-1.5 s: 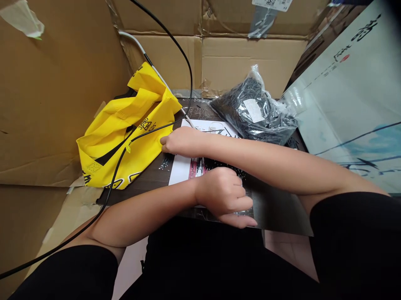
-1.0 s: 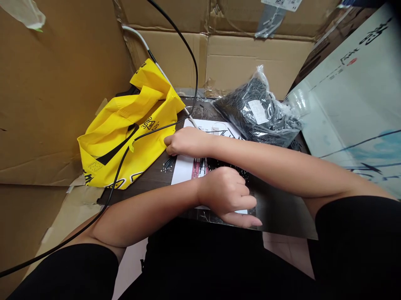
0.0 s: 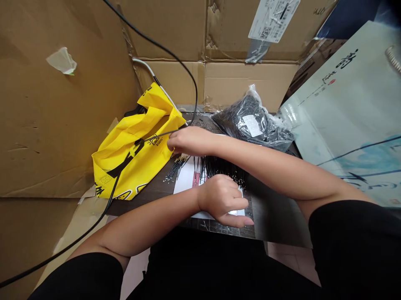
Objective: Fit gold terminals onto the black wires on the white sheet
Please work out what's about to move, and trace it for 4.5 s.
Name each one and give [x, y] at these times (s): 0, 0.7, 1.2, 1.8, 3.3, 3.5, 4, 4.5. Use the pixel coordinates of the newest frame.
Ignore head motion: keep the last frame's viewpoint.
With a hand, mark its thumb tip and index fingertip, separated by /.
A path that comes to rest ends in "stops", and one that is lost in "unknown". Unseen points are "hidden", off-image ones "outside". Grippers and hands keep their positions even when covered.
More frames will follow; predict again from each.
left hand: [252, 225]/[231, 206] [252, 228]/[232, 207] [253, 229]/[232, 207] [232, 168]/[235, 176] [235, 162]/[236, 161] [233, 161]/[236, 160] [234, 161]/[233, 163] [236, 164]/[236, 164]
right hand: [176, 151]/[176, 152] [182, 157]/[184, 158] [181, 159]/[184, 158] [248, 166]/[236, 163] [267, 140]/[266, 139] [268, 140]/[267, 138] [273, 138]/[272, 138] [278, 144]/[275, 152]

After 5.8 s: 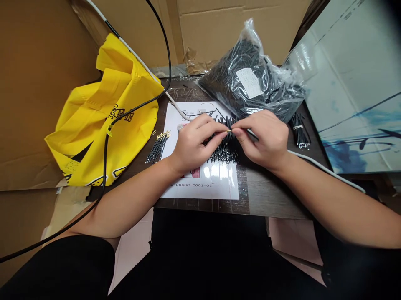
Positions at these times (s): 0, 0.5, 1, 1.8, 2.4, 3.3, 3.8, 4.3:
right hand: [233, 132]/[231, 131] [232, 133]/[230, 132] [232, 136]/[230, 134] [230, 137]/[229, 134] [227, 139]/[232, 137] [232, 136]/[230, 129] [233, 134]/[228, 130] [231, 133]/[229, 132]

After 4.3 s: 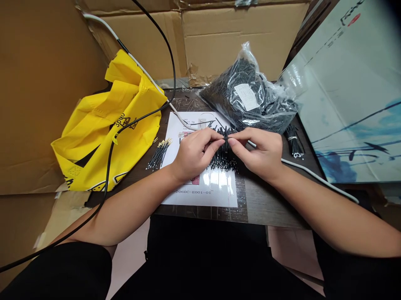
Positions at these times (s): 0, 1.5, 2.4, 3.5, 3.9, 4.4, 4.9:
short black wire: [226, 138] [177, 139] hidden hidden hidden hidden hidden
short black wire: hidden hidden hidden [216, 125] [221, 126] [212, 130] [219, 133]
left hand: [223, 143]/[222, 142] [245, 222]/[225, 199] [239, 216]/[219, 197] [218, 136]/[217, 134] [216, 135]/[220, 129] [213, 137]/[214, 137] [217, 139]/[218, 137]
right hand: [231, 143]/[229, 142] [183, 134]/[181, 136] [161, 146]/[159, 148] [220, 126]/[215, 125] [253, 98]/[256, 103] [265, 115]/[263, 114] [272, 101]/[267, 102]

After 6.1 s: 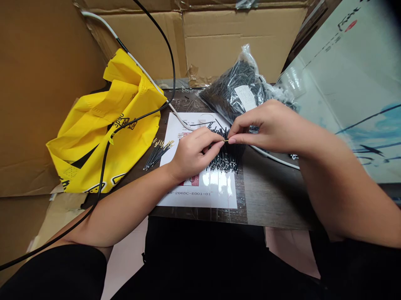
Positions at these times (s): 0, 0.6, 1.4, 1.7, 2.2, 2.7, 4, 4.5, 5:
short black wire: [224, 141] [223, 140] [220, 139] [218, 140] [218, 135] [217, 130] [217, 122] [154, 146] hidden
left hand: [221, 145]/[224, 143] [221, 144]/[223, 143] [220, 143]/[223, 142] [221, 144]/[220, 144] [218, 141]/[219, 141] [218, 135]/[216, 138] [217, 151]/[208, 164] [241, 211]/[221, 200] [238, 203]/[219, 195]
right hand: [231, 140]/[232, 141] [231, 139]/[233, 143] [225, 136]/[212, 123] [223, 138]/[211, 130] [222, 137]/[214, 131] [223, 130]/[222, 132] [219, 120]/[220, 119] [167, 150]/[164, 150] [158, 149]/[161, 150]

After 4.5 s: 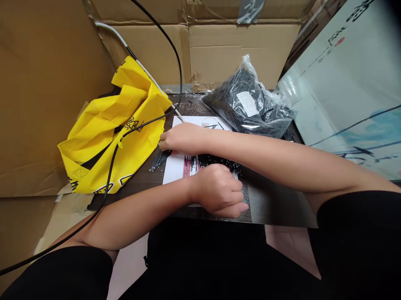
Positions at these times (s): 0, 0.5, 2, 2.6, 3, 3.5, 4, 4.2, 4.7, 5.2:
short black wire: hidden hidden [224, 135] [225, 130] [225, 128] [217, 125] [221, 133] [223, 132] [229, 140] [233, 145]
left hand: [247, 208]/[227, 198] [244, 201]/[225, 194] [223, 138]/[223, 139] [220, 138]/[223, 134] [218, 136]/[225, 129] [215, 135]/[218, 128] [221, 136]/[220, 138] [220, 137]/[222, 136] [227, 143]/[226, 144] [230, 148]/[230, 147]
right hand: [173, 151]/[170, 151] [165, 150]/[167, 151] [259, 113]/[257, 118] [256, 115]/[258, 124] [257, 115]/[257, 123] [258, 116]/[256, 122] [270, 113]/[265, 111] [271, 110]/[266, 107] [250, 134]/[245, 129] [237, 148]/[235, 145]

